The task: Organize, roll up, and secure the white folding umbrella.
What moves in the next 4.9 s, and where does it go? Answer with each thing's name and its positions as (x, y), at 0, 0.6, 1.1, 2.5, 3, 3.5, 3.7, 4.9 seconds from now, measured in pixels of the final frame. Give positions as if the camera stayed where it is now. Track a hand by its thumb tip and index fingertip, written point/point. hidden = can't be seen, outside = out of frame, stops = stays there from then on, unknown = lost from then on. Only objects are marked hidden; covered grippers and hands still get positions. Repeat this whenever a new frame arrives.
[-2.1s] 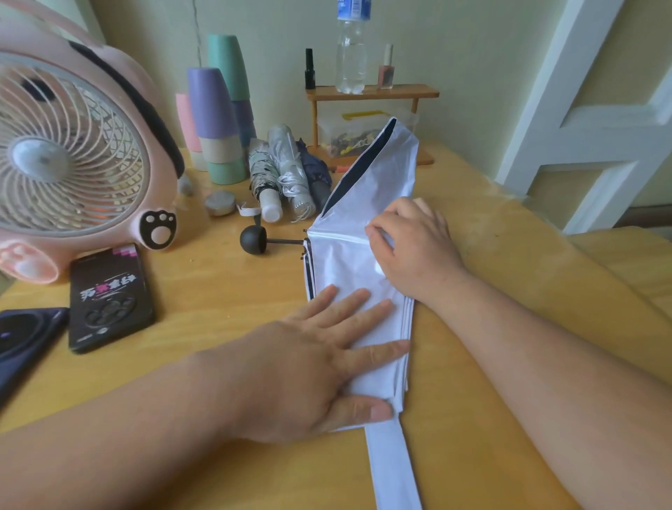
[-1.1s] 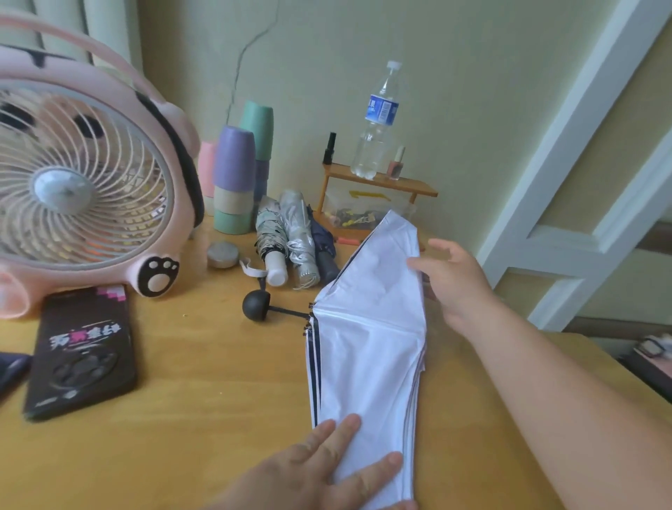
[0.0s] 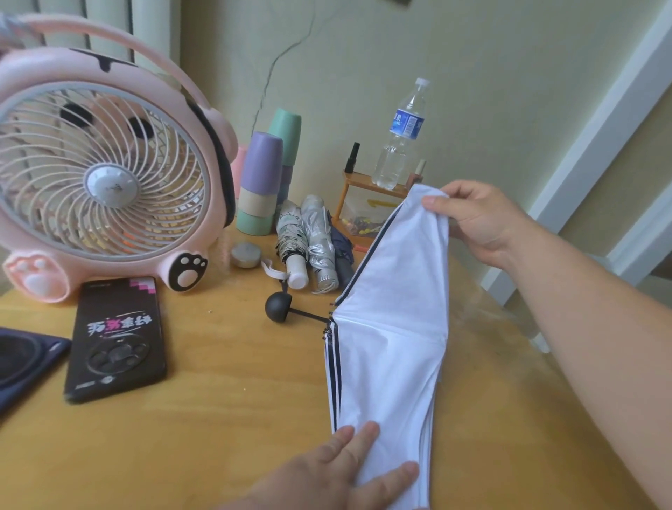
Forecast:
white folding umbrella: (388, 342) (387, 359) (393, 379) (393, 381) (392, 383) (396, 382) (404, 383) (400, 395)
left hand: (394, 493)/(406, 412) outside/(397, 486) (361, 433)/(338, 445) (390, 469)/(357, 434) (372, 473)/(372, 490) (366, 483)/(373, 497) (373, 494)/(415, 465) (404, 485)/(401, 475)
right hand: (421, 203)/(435, 204) (393, 434)/(397, 440) (380, 464)/(380, 468) (387, 479)/(397, 480) (407, 482)/(405, 481) (417, 491)/(411, 494) (426, 485)/(423, 491) outside

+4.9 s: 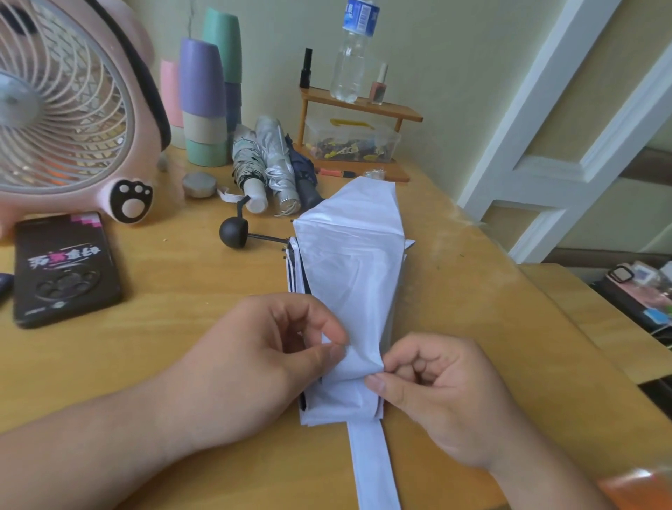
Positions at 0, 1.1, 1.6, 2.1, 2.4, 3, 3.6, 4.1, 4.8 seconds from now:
white folding umbrella: (346, 279) (343, 273) (347, 264) (352, 256) (348, 262) (349, 251) (356, 244) (344, 254) (346, 287)
right hand: (368, 384)/(379, 383) (327, 314)/(317, 262) unknown

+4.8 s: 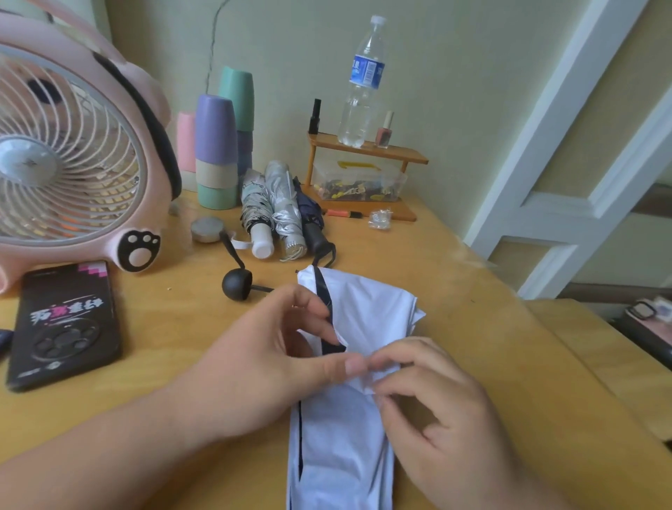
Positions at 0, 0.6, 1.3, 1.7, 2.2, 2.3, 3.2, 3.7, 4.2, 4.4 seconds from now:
white folding umbrella: (352, 352) (355, 361) (352, 326) (348, 325) (355, 309) (357, 305) (358, 311) (360, 299) (358, 316) (358, 314)
left hand: (373, 367)/(332, 319) (366, 283)/(349, 222) (353, 311)/(319, 268) (364, 319)/(317, 253) (348, 320)/(342, 282) (350, 313)/(344, 277) (354, 317)/(352, 215) (386, 390)/(392, 322) (341, 446)/(375, 427) (323, 455)/(360, 432)
right hand: (383, 385)/(380, 392) (390, 316)/(412, 301) (346, 341)/(355, 283) (383, 287)/(406, 277) (380, 280)/(375, 263) (384, 281)/(377, 258) (390, 217)/(380, 195) (383, 211)/(389, 206) (386, 195)/(398, 190) (385, 188)/(396, 186)

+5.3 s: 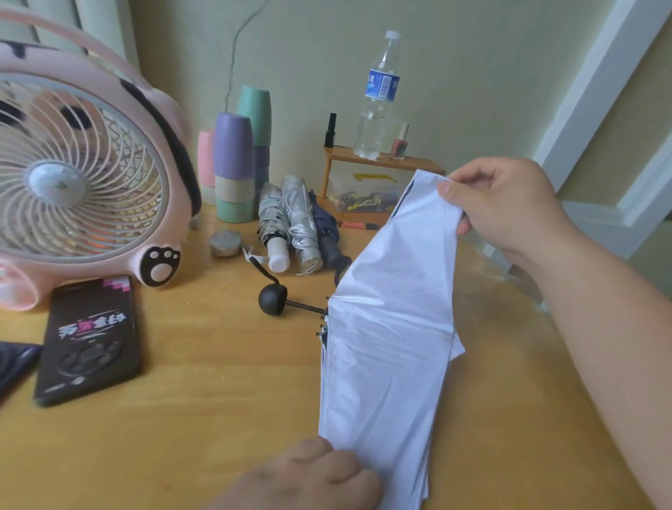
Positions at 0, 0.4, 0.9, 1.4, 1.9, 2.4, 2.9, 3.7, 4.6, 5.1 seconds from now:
white folding umbrella: (388, 342) (377, 374) (394, 390) (391, 347) (388, 347) (389, 340) (381, 326) (381, 321) (400, 327) (403, 342)
left hand: (342, 452)/(349, 494) (352, 488)/outside (380, 402)/(378, 347) (381, 472)/(407, 405) (369, 466)/(389, 416) (383, 460)/(392, 416) (427, 217)/(396, 243) (426, 227)/(433, 182) (387, 396)/(392, 357) (414, 387)/(403, 316)
right hand: (442, 181)/(445, 190) (395, 415)/(385, 413) (442, 427)/(440, 440) (449, 209)/(455, 198) (432, 265)/(426, 250) (437, 260)/(450, 245) (450, 245)/(462, 230) (450, 243)/(474, 216) (435, 229)/(429, 231) (420, 295)/(434, 308)

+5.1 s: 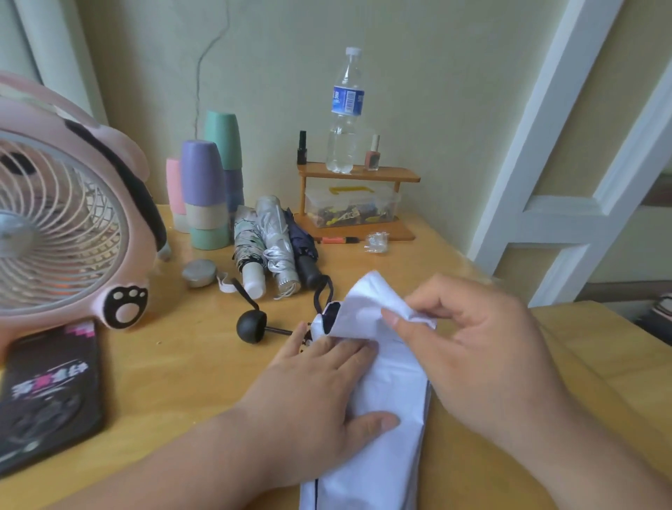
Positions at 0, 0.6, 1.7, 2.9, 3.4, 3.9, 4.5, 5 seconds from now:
white folding umbrella: (380, 368) (367, 402) (357, 428) (361, 416) (403, 386) (384, 328) (345, 293) (331, 259)
left hand: (396, 415)/(383, 336) (365, 432)/(342, 403) (346, 471)/(349, 430) (374, 390)/(364, 342) (395, 376)/(371, 344) (383, 328)/(377, 305) (316, 303)/(335, 271) (327, 294)/(303, 283)
right hand: (392, 318)/(404, 333) (373, 460)/(366, 468) (414, 388)/(412, 391) (368, 402)/(396, 365) (385, 338)/(395, 278) (397, 350)/(383, 314) (411, 351)/(419, 329) (367, 281)/(333, 159)

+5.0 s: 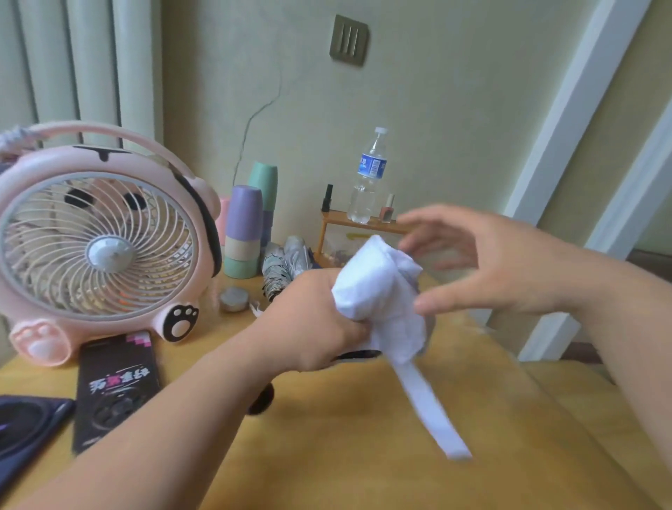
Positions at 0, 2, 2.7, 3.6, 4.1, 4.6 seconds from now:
white folding umbrella: (376, 300) (429, 352) (403, 319) (404, 326) (397, 350) (393, 360)
left hand: (371, 326)/(353, 316) (405, 388)/(397, 364) (414, 330)/(411, 338) (408, 331)/(422, 309) (401, 370)/(377, 351) (386, 364)/(363, 360)
right hand: (419, 318)/(390, 231) (418, 361)/(399, 315) (411, 333)/(407, 319) (413, 346)/(415, 340) (412, 348)/(372, 307) (413, 342)/(416, 327)

